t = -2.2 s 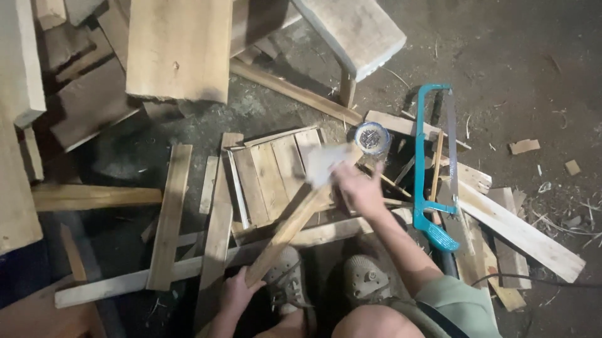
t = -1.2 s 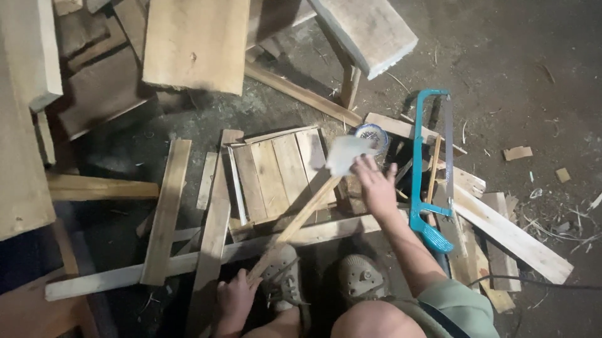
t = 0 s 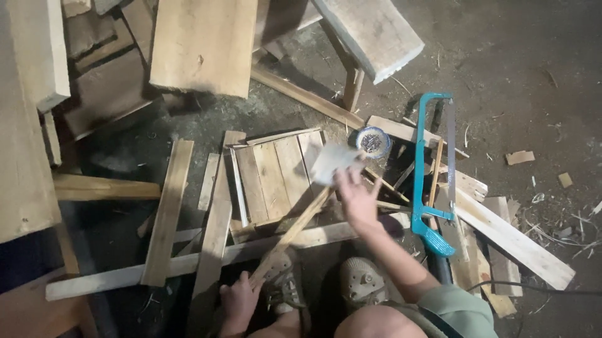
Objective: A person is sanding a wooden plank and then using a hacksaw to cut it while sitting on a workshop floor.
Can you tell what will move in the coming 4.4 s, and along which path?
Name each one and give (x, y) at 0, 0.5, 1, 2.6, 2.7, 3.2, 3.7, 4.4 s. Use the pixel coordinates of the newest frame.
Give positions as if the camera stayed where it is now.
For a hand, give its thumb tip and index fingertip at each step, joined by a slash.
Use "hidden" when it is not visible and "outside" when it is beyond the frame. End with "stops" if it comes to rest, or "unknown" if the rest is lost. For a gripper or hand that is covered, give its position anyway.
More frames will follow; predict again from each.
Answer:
gray sandpaper piece: (335, 163) (345, 157) (343, 154) (349, 151) (355, 151) (355, 162) (347, 162) (349, 159)
right hand: (334, 192)/(332, 172) (349, 188)/(345, 171) (359, 182)/(347, 164) (356, 180)/(350, 163) (360, 182)/(355, 167) (363, 190)/(357, 176) (357, 178)/(349, 170) (355, 186)/(349, 173)

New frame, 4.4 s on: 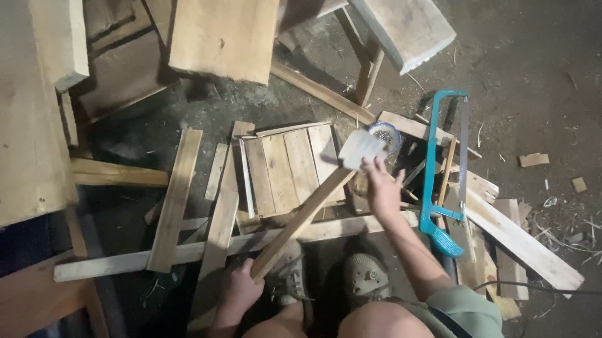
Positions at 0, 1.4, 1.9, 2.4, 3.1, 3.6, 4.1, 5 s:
narrow wooden plank: (309, 208) (292, 216) (290, 218) (287, 222) (292, 221) (293, 218) (296, 215) (305, 211)
gray sandpaper piece: (360, 150) (294, 187) (293, 189) (294, 203) (324, 159) (337, 147) (356, 145) (342, 154)
left hand: (257, 280)/(254, 265) (257, 277)/(265, 274) (254, 279)/(266, 276) (250, 280)/(266, 279) (253, 280)/(264, 277) (251, 278)/(254, 273) stops
right hand: (364, 179)/(359, 165) (324, 191)/(300, 190) (321, 201)/(303, 187) (310, 217)/(297, 207) (340, 168)/(322, 170) (340, 179)/(336, 158) (356, 177)/(351, 165) (342, 189)/(338, 166)

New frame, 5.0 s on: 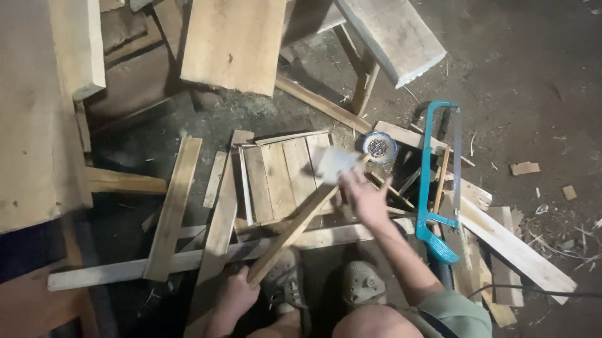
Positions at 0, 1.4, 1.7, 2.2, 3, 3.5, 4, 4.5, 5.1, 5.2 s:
narrow wooden plank: (303, 220) (292, 191) (290, 192) (307, 187) stops
gray sandpaper piece: (339, 164) (368, 184) stops
teal hacksaw: (438, 181) (438, 181) (436, 177) (438, 177) (367, 183) (337, 162) (337, 164) (337, 171) (330, 161) (338, 172)
left hand: (255, 285)/(249, 280) (245, 245)/(233, 242) (257, 229)/(238, 207) (311, 205)/(309, 179) (314, 209)/(307, 180) (309, 210)/(308, 179) (309, 212)/(308, 180) (313, 210)/(310, 180) (314, 217)/(310, 179) (316, 215)/(310, 178)
right hand: (339, 198)/(335, 176) (389, 210)/(394, 209) (408, 227)/(424, 228) (431, 241)/(439, 226) (410, 265)/(405, 256) (370, 223)/(370, 221) (372, 225)/(372, 224) (372, 234)/(373, 235) (370, 225)/(376, 227) (375, 236)/(379, 236)

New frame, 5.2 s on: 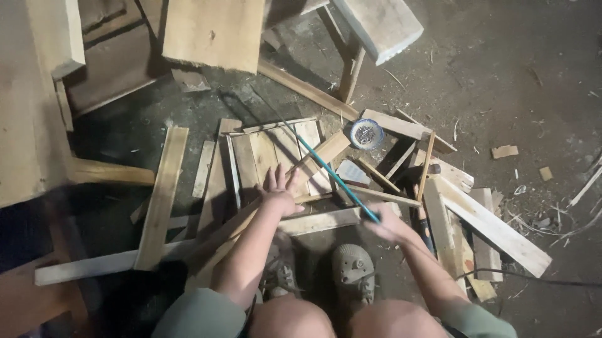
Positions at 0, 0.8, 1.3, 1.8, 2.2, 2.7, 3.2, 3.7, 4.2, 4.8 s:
teal hacksaw: (324, 163) (346, 180) (312, 150) (349, 187) (329, 171) (316, 155) (354, 192) (346, 184) (318, 152) (326, 157)
right hand: (361, 226)/(365, 226) (385, 252)/(387, 249) (353, 216)/(357, 216) (391, 254)/(392, 247) (373, 235)/(379, 234) (356, 223)/(363, 222) (398, 265)/(399, 260) (389, 253)/(392, 250) (362, 217)/(365, 217) (369, 222)/(370, 222)

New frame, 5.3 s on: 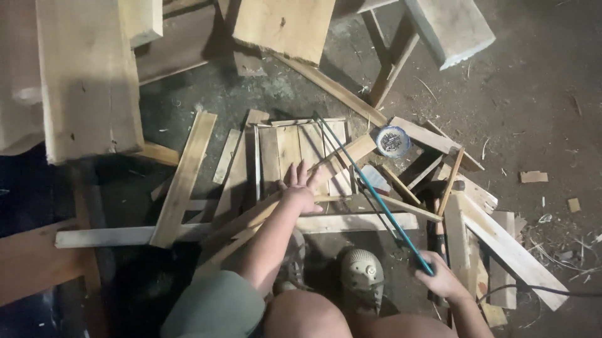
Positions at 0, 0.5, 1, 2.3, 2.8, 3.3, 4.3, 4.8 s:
teal hacksaw: (373, 192) (363, 174) (344, 151) (371, 184) (382, 189) (350, 155) (372, 192) (353, 158)
right hand: (417, 272)/(416, 256) (401, 252)/(403, 246) (382, 221)/(382, 220) (406, 262)/(405, 262) (412, 271)/(411, 269) (383, 230)/(382, 226) (408, 273)/(404, 260) (385, 234)/(387, 235)

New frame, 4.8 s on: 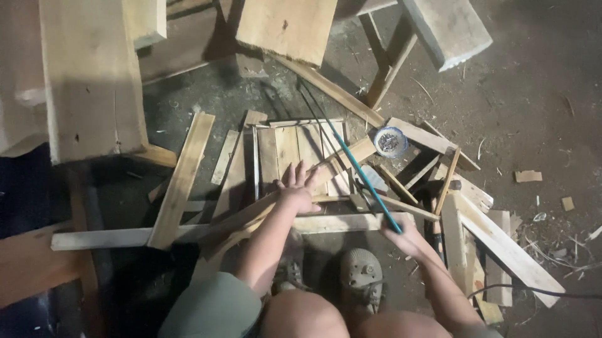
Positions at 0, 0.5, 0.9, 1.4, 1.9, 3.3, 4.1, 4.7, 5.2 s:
teal hacksaw: (352, 161) (341, 149) (376, 197) (348, 159) (351, 164) (367, 183) (351, 173) (362, 192) (360, 180)
right hand: (383, 236)/(385, 237) (372, 221)/(374, 221) (404, 282)/(408, 268) (377, 233)/(376, 227) (384, 238)/(384, 236) (405, 258)/(406, 254) (387, 241)/(386, 237) (399, 266)/(398, 256) (387, 255)/(383, 246)

